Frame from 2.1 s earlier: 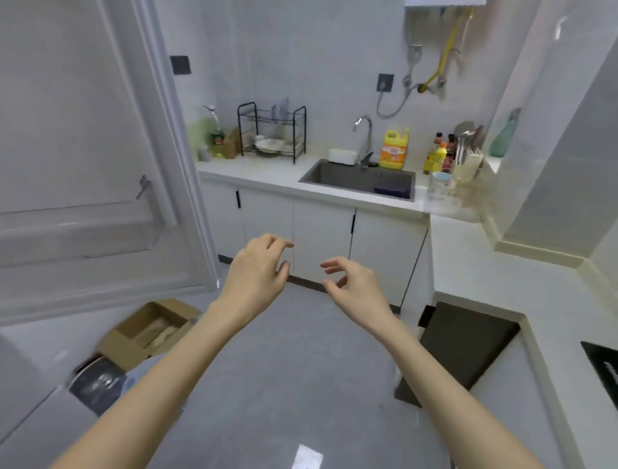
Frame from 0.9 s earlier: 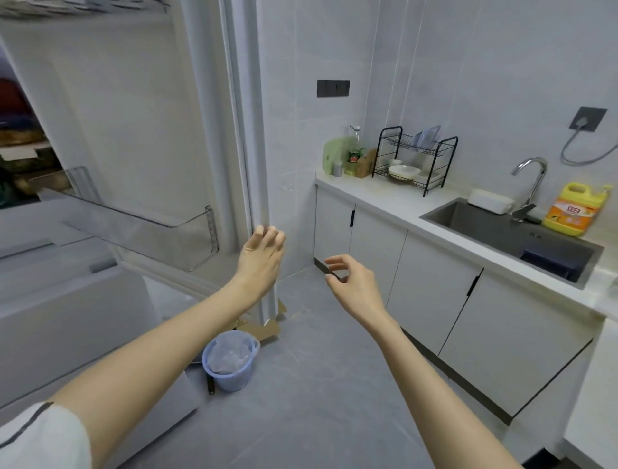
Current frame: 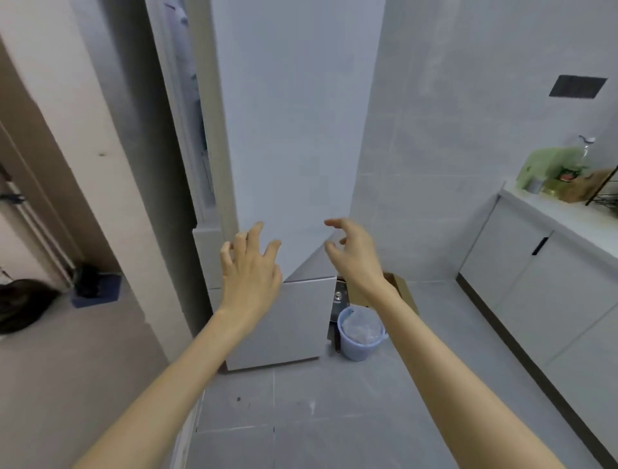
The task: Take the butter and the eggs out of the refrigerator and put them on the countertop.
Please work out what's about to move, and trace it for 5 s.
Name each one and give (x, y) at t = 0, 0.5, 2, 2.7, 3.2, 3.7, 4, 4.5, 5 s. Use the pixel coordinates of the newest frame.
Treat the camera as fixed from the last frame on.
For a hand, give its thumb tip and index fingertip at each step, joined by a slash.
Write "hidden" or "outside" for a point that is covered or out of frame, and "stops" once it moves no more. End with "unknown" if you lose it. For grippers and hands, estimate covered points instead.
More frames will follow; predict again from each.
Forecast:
white refrigerator door: (290, 131) (251, 105) (293, 120) hidden hidden hidden hidden hidden hidden
left hand: (268, 272)/(269, 249) (230, 196)/(228, 161) (386, 205)/(400, 184) outside unknown
right hand: (328, 240)/(326, 220) (274, 190)/(272, 167) (426, 255)/(437, 233) unknown

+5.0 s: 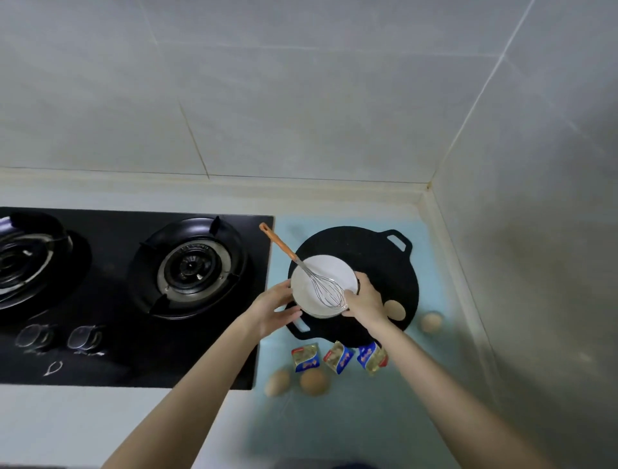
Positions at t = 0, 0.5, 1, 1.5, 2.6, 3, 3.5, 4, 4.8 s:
white bowl: (323, 286) (317, 256) (309, 209) (308, 201) stops
whisk with wooden handle: (302, 266) (298, 237) (285, 203) (282, 199) stops
pale egg: (394, 309) (394, 309) (394, 309) (394, 309) (391, 309) (429, 297) (435, 299) (441, 300) (441, 300)
left hand: (298, 292)/(303, 284) (290, 254)/(297, 250) (290, 215)/(288, 217) (292, 210)/(290, 214) (343, 296)/(349, 288) (366, 297)/(371, 287) (364, 294)/(369, 286) (289, 315)/(287, 305) (294, 314)/(296, 311)
right hand: (349, 293)/(350, 273) (346, 265)/(342, 249) (334, 206)/(330, 201) (333, 203)/(319, 192) (390, 316)/(385, 300) (429, 301)/(427, 286) (429, 301)/(427, 286) (345, 312)/(339, 295) (335, 332)/(323, 301)

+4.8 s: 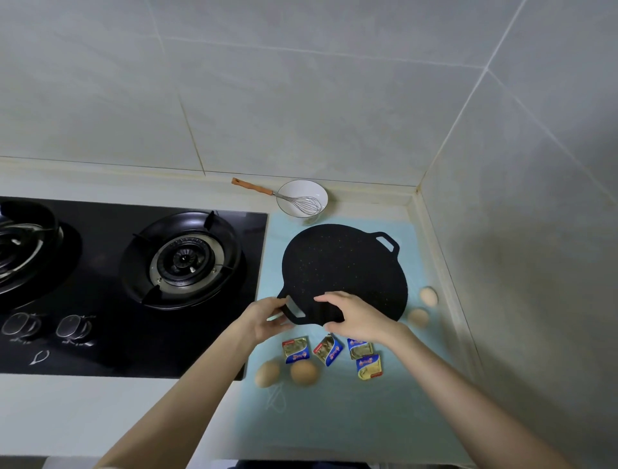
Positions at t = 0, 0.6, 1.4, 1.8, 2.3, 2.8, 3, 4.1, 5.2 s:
black griddle pan: (344, 277) (348, 274) (330, 275) (257, 285) (186, 274) (179, 256) stops
left hand: (286, 305)/(288, 303) (289, 292)/(295, 291) (256, 311)/(264, 300) (163, 347)/(180, 326) (97, 356)/(110, 333) (115, 324)/(126, 306) (120, 324)/(124, 312) (135, 385)/(148, 364) (277, 372)/(275, 366)
right hand: (325, 323)/(315, 293) (358, 320)/(328, 286) (340, 330)/(308, 321) (275, 358)/(229, 348) (220, 357)/(171, 343) (232, 328)/(184, 313) (233, 325)/(186, 313) (239, 346)/(230, 325) (307, 378)/(300, 357)

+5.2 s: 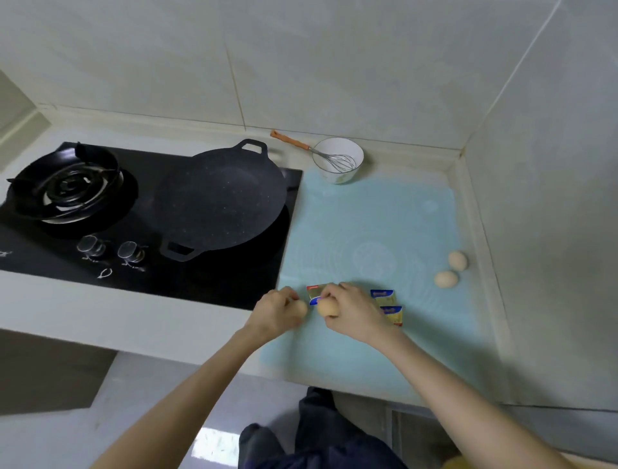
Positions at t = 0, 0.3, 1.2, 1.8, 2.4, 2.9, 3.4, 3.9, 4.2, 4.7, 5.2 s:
pale egg: (298, 308) (306, 274) (426, 243) (435, 253) (437, 257) stops
brown egg: (328, 307) (350, 270) (448, 235) stops
pair of blue-and-gold butter packets: (315, 294) (315, 294) (315, 294) (315, 294) (315, 294) (354, 291) (354, 286) (321, 289) (320, 291) (327, 262) (313, 233)
pair of blue-and-gold butter packets: (387, 307) (387, 307) (387, 307) (387, 307) (387, 307) (383, 305) (385, 303) (382, 299) (379, 298) (374, 272) (336, 231)
left hand: (301, 307)/(299, 303) (315, 284)/(307, 269) (433, 249)/(424, 238) (441, 254)/(431, 246) (384, 247)/(386, 235) (357, 297)/(349, 273) (356, 296)/(352, 274) (322, 296)/(320, 276) (325, 303)/(322, 278) (327, 273)/(326, 261) (314, 242)/(305, 232)
right hand: (328, 316)/(323, 298) (348, 277)/(346, 261) (450, 238)/(447, 227) (454, 245)/(445, 233) (418, 251)/(413, 235) (387, 318)/(384, 305) (389, 311)/(387, 308) (381, 291)/(378, 287) (382, 318)/(371, 289) (375, 282)/(367, 263) (338, 237)/(331, 223)

